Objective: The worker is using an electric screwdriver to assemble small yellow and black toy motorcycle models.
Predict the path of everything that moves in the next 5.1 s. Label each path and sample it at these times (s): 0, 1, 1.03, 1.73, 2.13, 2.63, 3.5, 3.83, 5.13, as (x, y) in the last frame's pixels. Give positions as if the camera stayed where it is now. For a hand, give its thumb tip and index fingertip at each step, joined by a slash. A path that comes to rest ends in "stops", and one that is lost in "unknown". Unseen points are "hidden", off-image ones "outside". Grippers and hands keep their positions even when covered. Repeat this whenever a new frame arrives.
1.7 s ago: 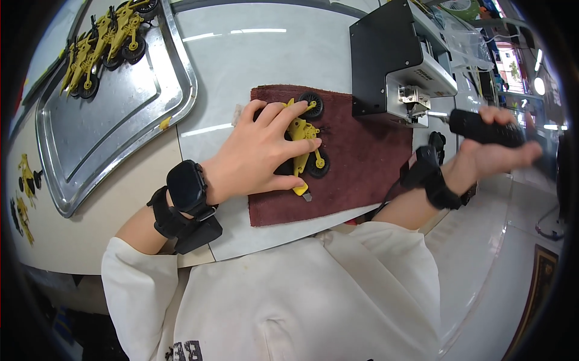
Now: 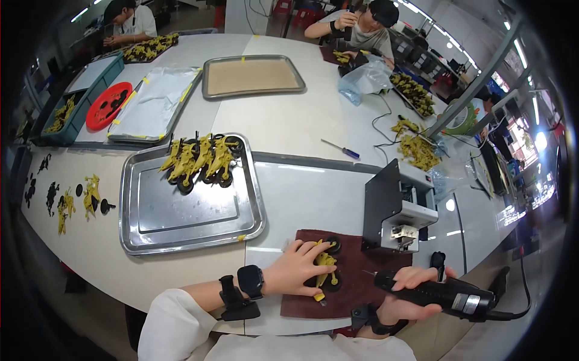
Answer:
black electric screwdriver: (439, 295) (417, 264) (417, 263) (415, 261) (414, 266) (417, 269) (448, 235) (448, 232) (400, 252)
yellow and black toy motorcycle: (221, 160) (221, 160) (221, 160) (226, 162) (328, 261) (327, 268) (334, 261) stops
left hand: (322, 289)/(335, 267) (92, 237)/(83, 223) (105, 203)/(99, 184) (227, 175)/(221, 150) (321, 273)/(336, 245) (312, 282)/(342, 250) (311, 286)/(333, 272) (305, 283)/(334, 269) (311, 285)/(334, 269)
right hand: (441, 311)/(451, 260) (407, 261)/(416, 243) (406, 260)/(415, 243) (400, 260)/(410, 241) (401, 263)/(414, 243) (411, 265)/(422, 246) (474, 229)/(469, 205) (459, 222)/(459, 205) (397, 259)/(401, 220)

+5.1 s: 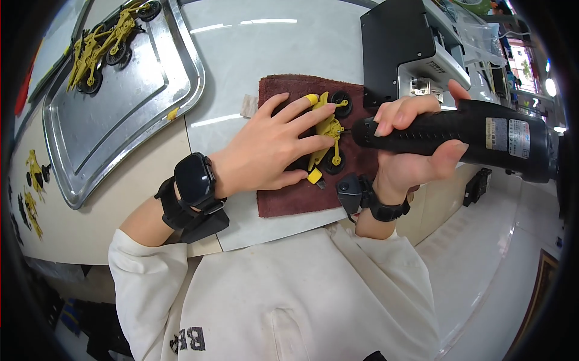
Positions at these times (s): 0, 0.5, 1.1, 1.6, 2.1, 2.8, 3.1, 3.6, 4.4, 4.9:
black electric screwdriver: (457, 135) (446, 119) (501, 122) (453, 215) (447, 184) (499, 152) (498, 130) (441, 220) (458, 209) (492, 157)
right hand: (467, 155)/(447, 77) (445, 123)/(436, 80) (523, 113)/(512, 93) (457, 264)/(484, 161) (440, 215)/(450, 130) (531, 189)/(524, 132) (523, 133)/(509, 101) (421, 265)/(469, 163) (470, 268)/(510, 171) (522, 186)/(512, 127)

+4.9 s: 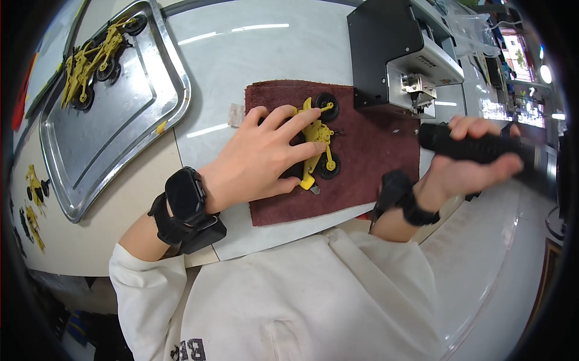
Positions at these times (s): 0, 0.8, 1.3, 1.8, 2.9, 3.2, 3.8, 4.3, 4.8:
black electric screwdriver: (489, 151) (408, 81) (495, 143) (486, 158) (428, 70) (448, 98) (452, 135) (473, 167) (444, 143)
yellow and black toy motorcycle: (317, 136) (311, 139) (315, 136) (315, 135) (315, 135) (317, 137) (315, 136) (318, 134) (322, 159)
left hand: (287, 178)/(322, 150) (288, 178)/(317, 149) (285, 176)/(318, 150) (285, 176)/(321, 147) (287, 176)/(318, 147) (288, 177)/(321, 149) (288, 176)/(321, 149) (288, 175)/(320, 146) (309, 170)/(330, 107)
right hand: (522, 179)/(508, 117) (433, 137)/(378, 34) (530, 200)/(519, 112) (516, 226)/(518, 109) (468, 110)/(399, 26) (489, 142)/(434, 43) (485, 191)/(438, 72) (499, 231)/(504, 121) (458, 176)/(441, 102)

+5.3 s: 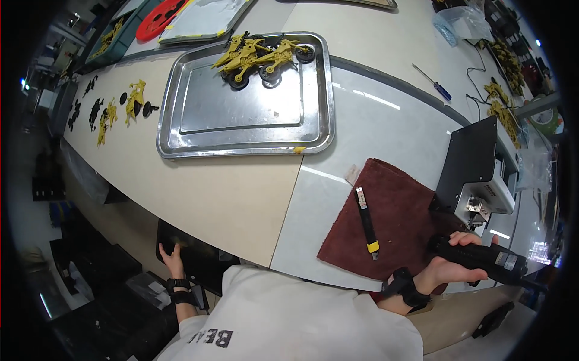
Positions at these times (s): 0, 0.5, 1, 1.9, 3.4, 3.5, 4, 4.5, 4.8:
black electric screwdriver: (479, 259) (477, 265) (473, 268) (473, 276) (511, 275) (492, 288) (462, 280) (456, 283) (452, 284)
yellow and black toy motorcycle: (281, 57) (274, 54) (295, 63) (388, 202) (391, 209) stops
left hand: (172, 243)/(155, 240) (262, 77)/(272, 57) (302, 95)/(308, 70) (369, 234)/(412, 208) (370, 237)/(393, 217) (367, 237)/(385, 219) (362, 239)/(388, 219) stops
right hand: (487, 283)/(496, 234) (478, 290)/(489, 238) (473, 293)/(487, 243) (469, 304)/(488, 247) (512, 316)/(532, 248) (488, 338)/(525, 257) (447, 330)/(484, 237) (453, 329)/(488, 245) (451, 335)/(486, 247)

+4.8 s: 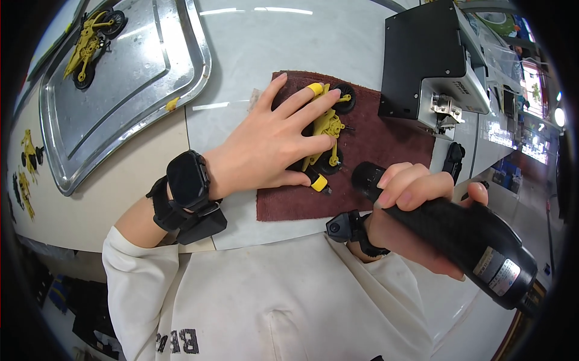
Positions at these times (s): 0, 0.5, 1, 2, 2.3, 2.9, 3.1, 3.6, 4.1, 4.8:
black electric screwdriver: (448, 230) (448, 219) (458, 226) (515, 173) (506, 183) (474, 150) (468, 147) (481, 157) (519, 160) (481, 116)
right hand: (459, 291)/(490, 177) (422, 284)/(469, 175) (464, 288)/(499, 180) (535, 231)/(539, 154) (530, 243)/(533, 150) (490, 224)/(472, 86) (483, 220)/(466, 87) (493, 222)/(475, 85) (538, 207)/(528, 131) (499, 192)/(469, 57)

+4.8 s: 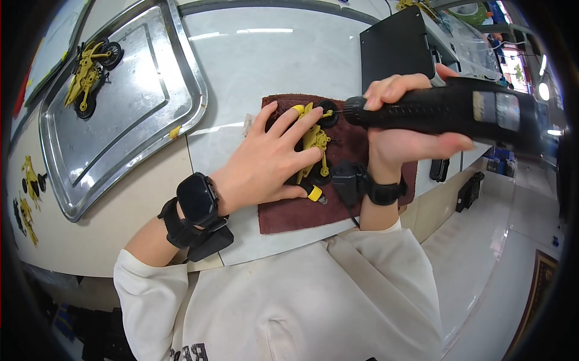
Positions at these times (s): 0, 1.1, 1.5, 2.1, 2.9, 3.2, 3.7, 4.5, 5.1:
black electric screwdriver: (448, 110) (498, 146) (485, 164) (439, 119) (437, 121) (428, 109) (423, 105) (490, 197) (422, 219)
right hand: (474, 173)/(433, 59) (530, 188)/(514, 119) (515, 207)/(497, 128) (478, 188)/(425, 54) (475, 197)/(427, 55) (448, 179)/(386, 50) (450, 177)/(381, 48) (510, 240)/(509, 153) (422, 260)/(417, 154)

